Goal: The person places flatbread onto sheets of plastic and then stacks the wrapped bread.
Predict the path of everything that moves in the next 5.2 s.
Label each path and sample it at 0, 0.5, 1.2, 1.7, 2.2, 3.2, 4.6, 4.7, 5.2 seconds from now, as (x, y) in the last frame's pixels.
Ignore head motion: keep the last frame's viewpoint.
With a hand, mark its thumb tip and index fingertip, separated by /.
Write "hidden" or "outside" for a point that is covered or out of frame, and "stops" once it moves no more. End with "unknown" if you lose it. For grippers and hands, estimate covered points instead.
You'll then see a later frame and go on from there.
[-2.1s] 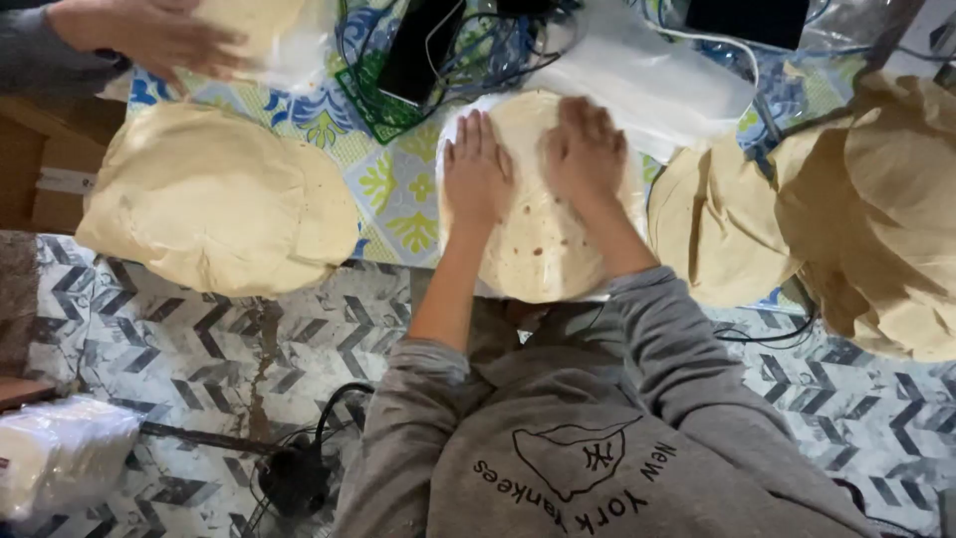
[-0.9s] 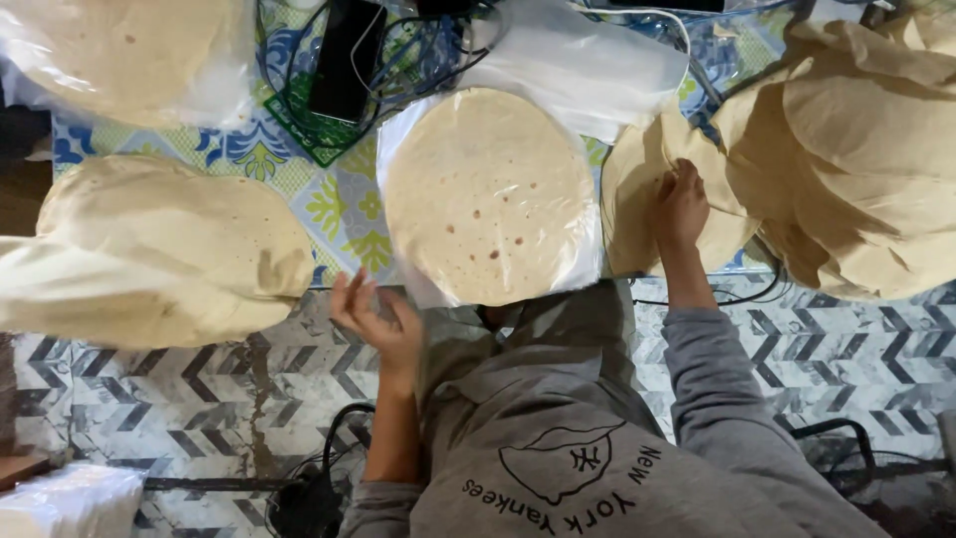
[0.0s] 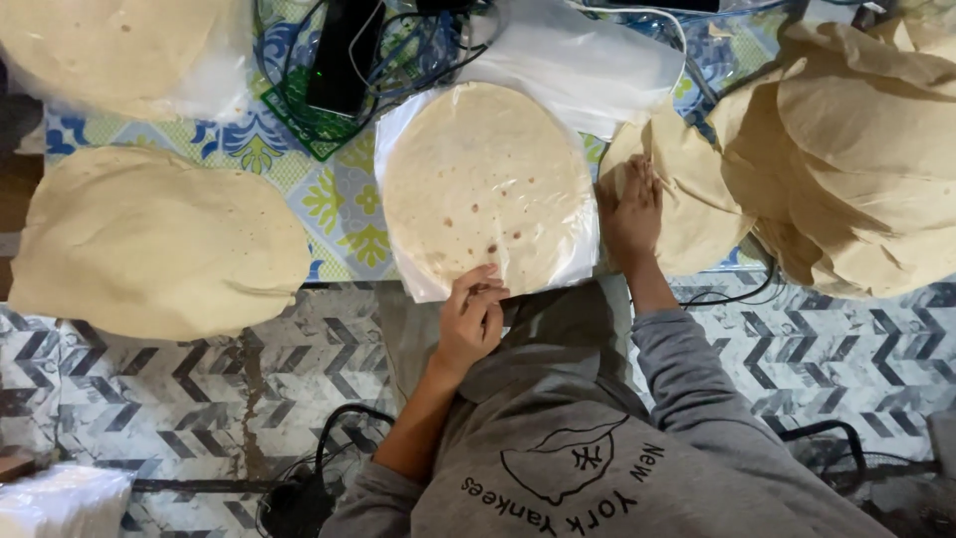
flatbread with dark brown spots: hidden (777, 223) hidden hidden hidden hidden (503, 181) (469, 171) (477, 177)
left hand: (494, 296)/(501, 294) (482, 292)/(489, 289) (648, 247)/(635, 215) (620, 232)/(609, 197) (615, 249)/(594, 214) (618, 258)/(625, 220) (406, 195)/(385, 163) (401, 186)/(361, 165) (411, 236)/(393, 217)
right hand: (601, 184)/(630, 160) (627, 198)/(635, 186) (630, 211)/(629, 193) (633, 205)/(637, 194) (608, 202)/(624, 189) (952, 234)/(923, 208) (626, 160)/(623, 159) (579, 186)/(582, 158) (578, 196)/(582, 182)

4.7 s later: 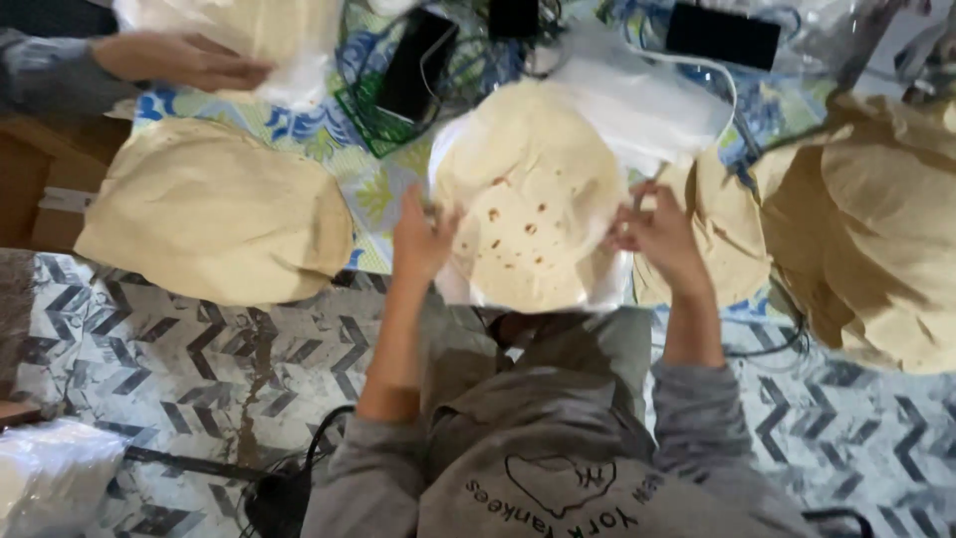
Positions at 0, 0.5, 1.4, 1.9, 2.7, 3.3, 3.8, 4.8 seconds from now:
clear plastic sheet: hidden hidden hidden hidden (549, 199) (586, 209) (513, 247) (499, 206)
left hand: (457, 203)/(422, 178) (459, 251)/(445, 231) (476, 231)/(469, 207) (490, 213)/(461, 181) (530, 248)/(523, 223) (489, 259)/(492, 254) (535, 292)/(533, 281) (430, 234)/(428, 231)
right hand: (626, 223)/(632, 196) (625, 232)/(630, 219) (612, 238)/(624, 224) (565, 193)/(585, 156) (608, 207)/(599, 218) (688, 221)/(660, 223) (545, 295)/(541, 274) (590, 208)/(593, 201)

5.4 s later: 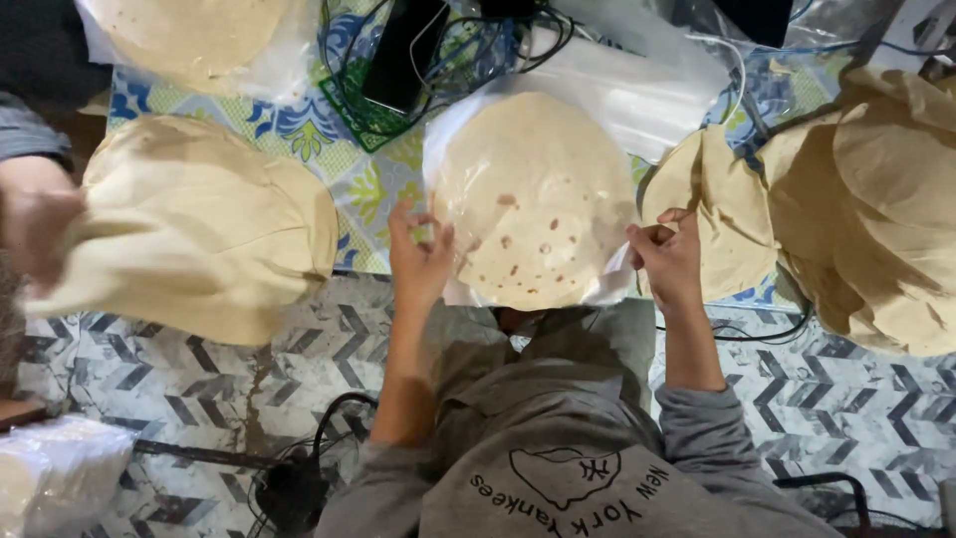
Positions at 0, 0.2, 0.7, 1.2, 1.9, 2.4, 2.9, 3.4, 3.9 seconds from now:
left hand: (446, 227)/(408, 199) (448, 268)/(418, 243) (436, 241)/(427, 222) (457, 187)/(439, 195) (420, 194)/(400, 176) (522, 230)/(489, 188) (477, 189)/(452, 159) (448, 248)/(437, 224) (529, 329)/(526, 334)
right hand: (634, 228)/(661, 218) (628, 246)/(647, 241) (655, 214)/(667, 204) (534, 213)/(547, 179) (534, 213)/(547, 179) (509, 184)/(510, 140) (530, 178)/(542, 135) (633, 246)/(660, 205) (670, 223)/(691, 204)

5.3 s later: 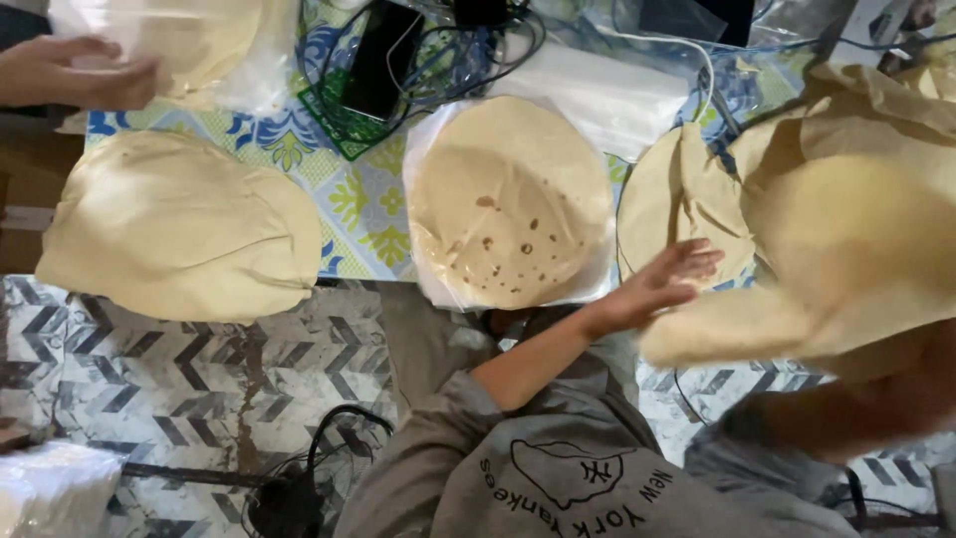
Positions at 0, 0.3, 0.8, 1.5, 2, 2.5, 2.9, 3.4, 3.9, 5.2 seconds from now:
pale flatbread with faint specks: (814, 269) (685, 296) (516, 193) (511, 186) (510, 191) (508, 206) stops
clear plastic sheet: hidden hidden hidden hidden hidden hidden hidden (633, 53) (510, 189) (510, 191)
left hand: (682, 289)/(705, 256) (575, 342)/(586, 321) (451, 201)/(409, 158) (438, 219)/(432, 210) (431, 237)/(415, 229) (469, 234)/(455, 210) (460, 284)/(414, 247) (421, 284)/(409, 265) (458, 238)/(450, 233) (429, 258)/(430, 260)
right hand: outside (842, 273)/(800, 229) (607, 180)/(609, 182) (596, 207)/(605, 189) (592, 225)/(602, 206) (544, 201)/(557, 172) (625, 158)/(633, 134) (656, 125)/(653, 124) (582, 220)/(595, 196) (621, 236)/(614, 238)

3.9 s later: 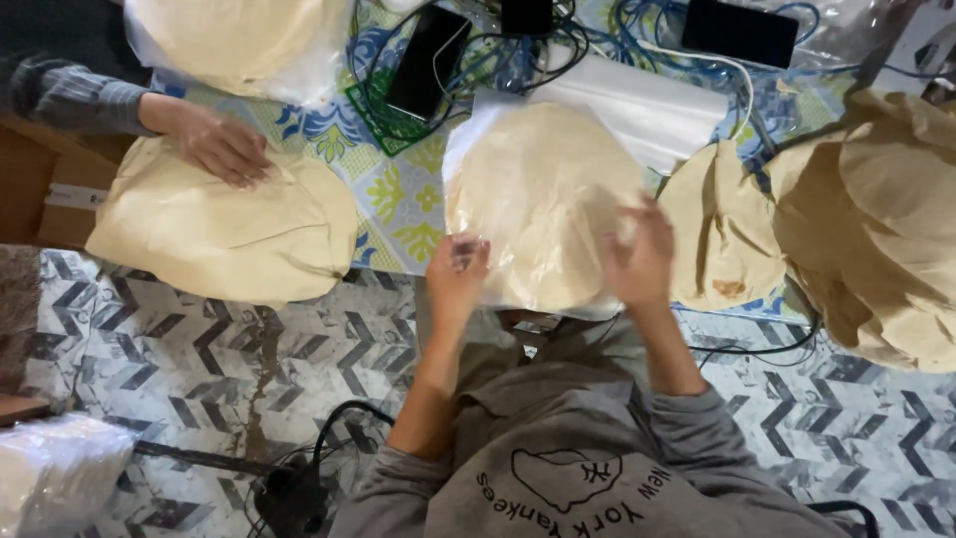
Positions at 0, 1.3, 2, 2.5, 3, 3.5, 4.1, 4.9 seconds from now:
small bunch of folded flatbread: (720, 227) (720, 227) (720, 227) (720, 227) (720, 227) (720, 227) (720, 227) (757, 251)
clear plastic sheet: (545, 202) (542, 202) (543, 218) (543, 218) (543, 218) (551, 226) (550, 238) (550, 238)
left hand: (483, 245)/(475, 240) (452, 264)/(453, 266) (440, 295)/(436, 288) (518, 242)/(495, 201) (533, 210)/(535, 173) (459, 182)/(454, 182) (466, 303)/(439, 270) (654, 345)/(648, 307)
right hand: (609, 233)/(623, 211) (645, 251)/(638, 252) (671, 280)/(669, 275) (554, 229)/(565, 188) (550, 198)/(544, 167) (595, 145)/(599, 140) (634, 268)/(642, 244) (785, 259)/(765, 257)

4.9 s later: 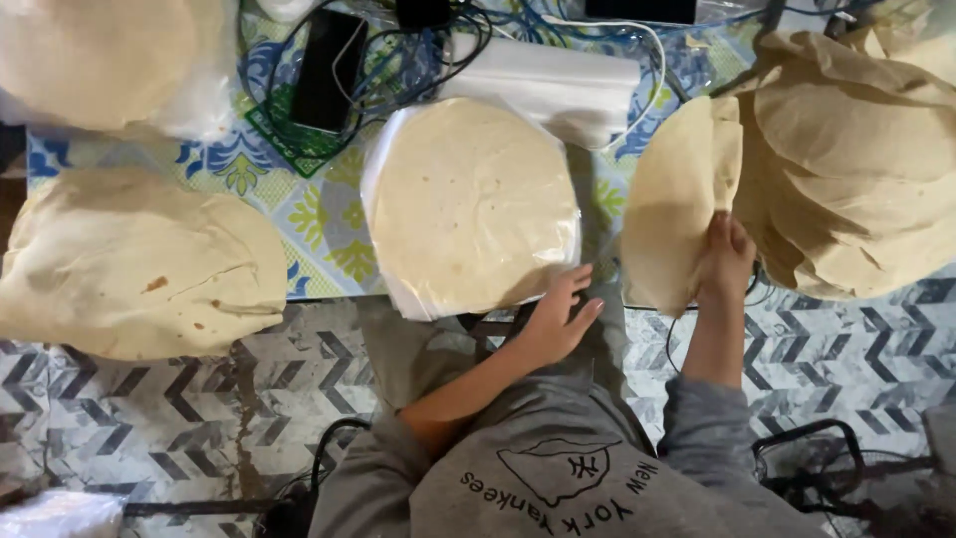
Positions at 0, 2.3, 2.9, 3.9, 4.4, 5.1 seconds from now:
creased pale flatbread: hidden (577, 333) (558, 311) (552, 328) (496, 226) (500, 200)
small bunch of folded flatbread: (683, 202) (812, 242) (704, 185) stops
left hand: (603, 308)/(594, 272) (574, 376)/(571, 359) (461, 323)/(535, 283) (496, 340)/(496, 310) (420, 215)/(389, 197) (484, 310)/(458, 278)
right hand: (723, 214)/(707, 215) (829, 177)/(877, 74) (583, 301)/(574, 276) (591, 349)/(573, 343) (569, 192)/(588, 178) (569, 122)/(576, 107)

